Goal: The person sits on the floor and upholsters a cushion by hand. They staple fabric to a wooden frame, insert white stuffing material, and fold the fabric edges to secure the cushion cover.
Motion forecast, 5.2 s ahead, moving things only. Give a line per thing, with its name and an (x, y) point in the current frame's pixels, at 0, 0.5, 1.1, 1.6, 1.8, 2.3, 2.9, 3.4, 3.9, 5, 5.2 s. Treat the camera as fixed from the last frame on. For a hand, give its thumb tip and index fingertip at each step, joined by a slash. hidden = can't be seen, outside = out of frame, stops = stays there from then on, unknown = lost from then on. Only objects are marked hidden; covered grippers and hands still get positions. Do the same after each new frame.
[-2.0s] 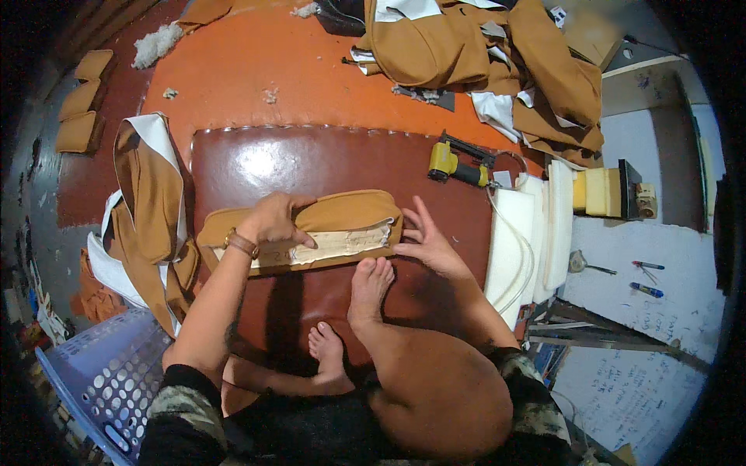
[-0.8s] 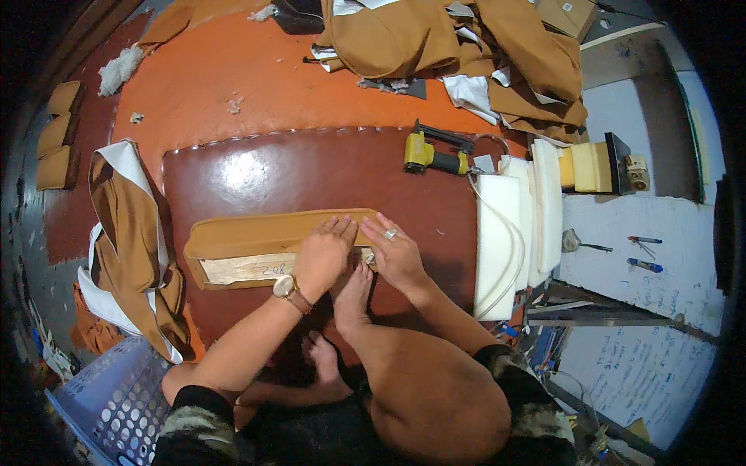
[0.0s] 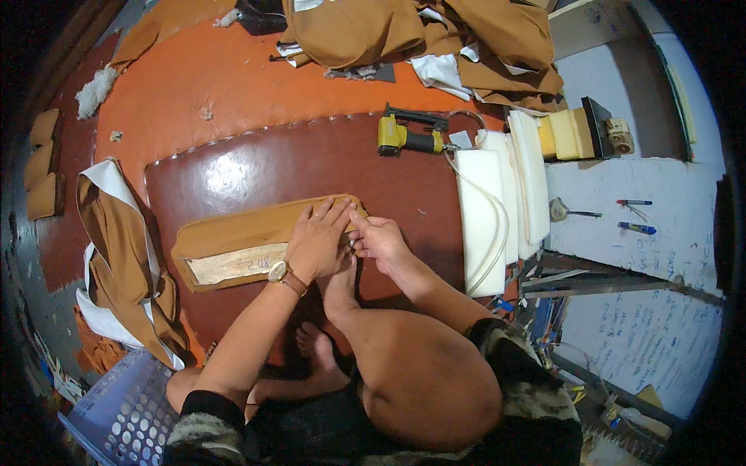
tan upholstered cushion with wooden base: (270, 242) (272, 241) (271, 245) (272, 244) (270, 243) (267, 242) (262, 241) (259, 242) (280, 236) (340, 234) (331, 232)
yellow pneumatic staple gun: (407, 133) (407, 133) (407, 146) (412, 216) (394, 218) (393, 218) (354, 220) (317, 217) (357, 123) stops
left hand: (344, 249)/(352, 204) (355, 267)/(352, 222) (357, 268)/(356, 229) (360, 266)/(358, 229) (359, 263)/(359, 230) (335, 251)/(324, 213) (329, 286)/(321, 237) (315, 287)/(312, 253) (196, 247)/(192, 232) (292, 233)/(305, 214) (292, 250)/(299, 219)
right hand: (353, 210)/(354, 231) (363, 220)/(362, 233) (408, 161)/(402, 130) (423, 223)/(400, 215) (406, 227)/(389, 221) (406, 222)/(395, 216) (366, 220)/(360, 215) (331, 213)/(322, 209) (373, 196)/(380, 184) (317, 233)/(316, 212) (338, 194)/(341, 185)

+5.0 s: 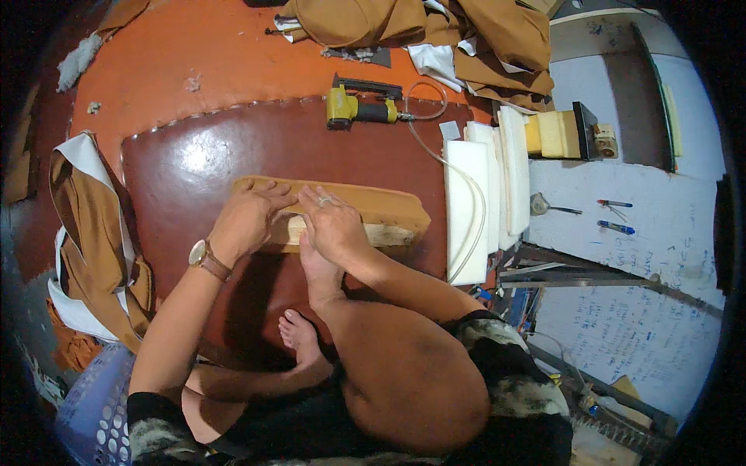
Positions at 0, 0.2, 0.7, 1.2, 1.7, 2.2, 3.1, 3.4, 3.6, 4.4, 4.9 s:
tan upholstered cushion with wooden base: (329, 217) (318, 215) (318, 213) (302, 211) (294, 214) (291, 217) (305, 217) (309, 216) (316, 212) (349, 273) outside
yellow pneumatic staple gun: (358, 106) (358, 106) (347, 124) (349, 209) (293, 208) (328, 210) (269, 201) (277, 187) (331, 125) hidden hidden
left hand: (278, 215)/(292, 195) (276, 233)/(285, 200) (291, 242)/(294, 211) (297, 236)/(297, 209) (291, 241)/(287, 219) (253, 191)/(251, 210) (250, 204)/(237, 205) (247, 204)/(236, 198) (249, 207)/(240, 196) (64, 398)/(48, 284) unknown
right hand: (305, 216)/(304, 194) (327, 176)/(329, 166) (367, 142)/(361, 108) (393, 219)/(366, 197) (329, 196)/(321, 190) (367, 213)/(333, 193) (291, 193)/(288, 189) (304, 187)/(287, 169) (344, 143)/(333, 116) (577, 232)/(559, 163) (552, 453)/(568, 416)

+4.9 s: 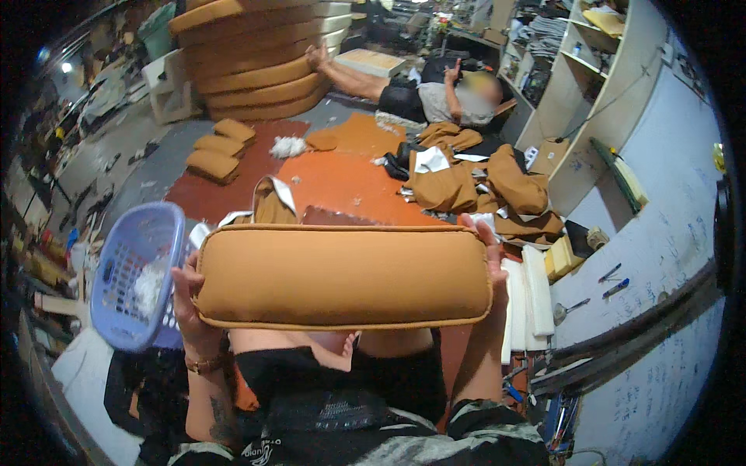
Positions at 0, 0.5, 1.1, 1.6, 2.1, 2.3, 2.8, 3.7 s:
tan upholstered cushion with wooden base: (344, 277) (305, 311) (314, 313) (311, 312) (307, 302) (306, 312) (304, 302) (311, 320)
left hand: (175, 276)/(204, 247) (251, 326)/(238, 306) (278, 314)/(272, 298) (313, 307)/(302, 288) (308, 304)/(297, 286) (293, 313)/(280, 292) (298, 304)/(283, 287) (210, 348)/(230, 353)
right hand: (494, 270)/(470, 223) (335, 298)/(337, 259) (328, 337)/(308, 292) (348, 324)/(339, 272) (313, 311)/(298, 274) (335, 316)/(304, 291) (330, 313)/(305, 289) (380, 271)/(380, 274)

